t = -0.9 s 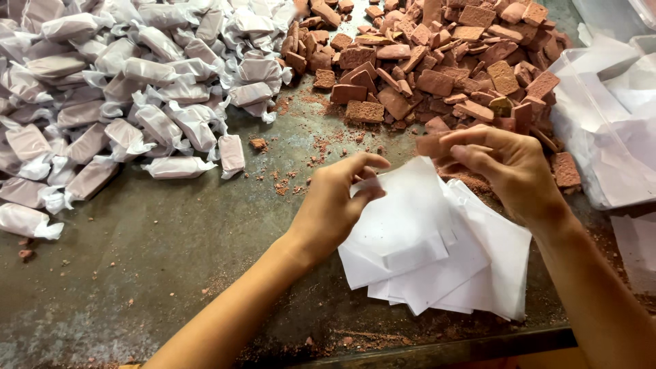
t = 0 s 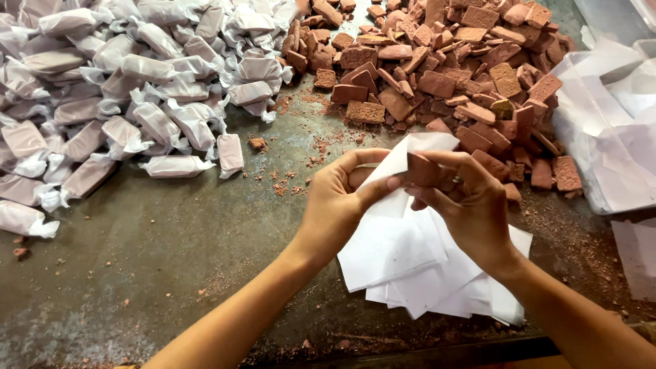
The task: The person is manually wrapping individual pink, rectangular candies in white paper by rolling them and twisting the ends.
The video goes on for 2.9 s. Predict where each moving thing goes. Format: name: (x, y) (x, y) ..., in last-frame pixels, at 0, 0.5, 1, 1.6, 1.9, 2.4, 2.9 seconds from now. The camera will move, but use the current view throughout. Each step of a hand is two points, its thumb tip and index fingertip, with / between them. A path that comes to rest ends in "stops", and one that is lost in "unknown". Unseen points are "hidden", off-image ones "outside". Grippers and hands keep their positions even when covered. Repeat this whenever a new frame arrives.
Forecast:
pink rectangular candy: (420, 170) (407, 178) (404, 185) (403, 177) (403, 178) (409, 185) (407, 183)
left hand: (399, 184)/(395, 163) (393, 184)/(389, 157) (401, 184)/(396, 156) (387, 169)/(389, 166) (395, 178)/(393, 168) (399, 183)/(396, 172) (396, 179)/(396, 174)
right hand: (410, 193)/(424, 155) (436, 184)/(436, 151) (431, 173)/(433, 193) (431, 176)/(437, 195) (425, 178)/(426, 181) (435, 180)/(437, 192) (427, 177)/(427, 197)

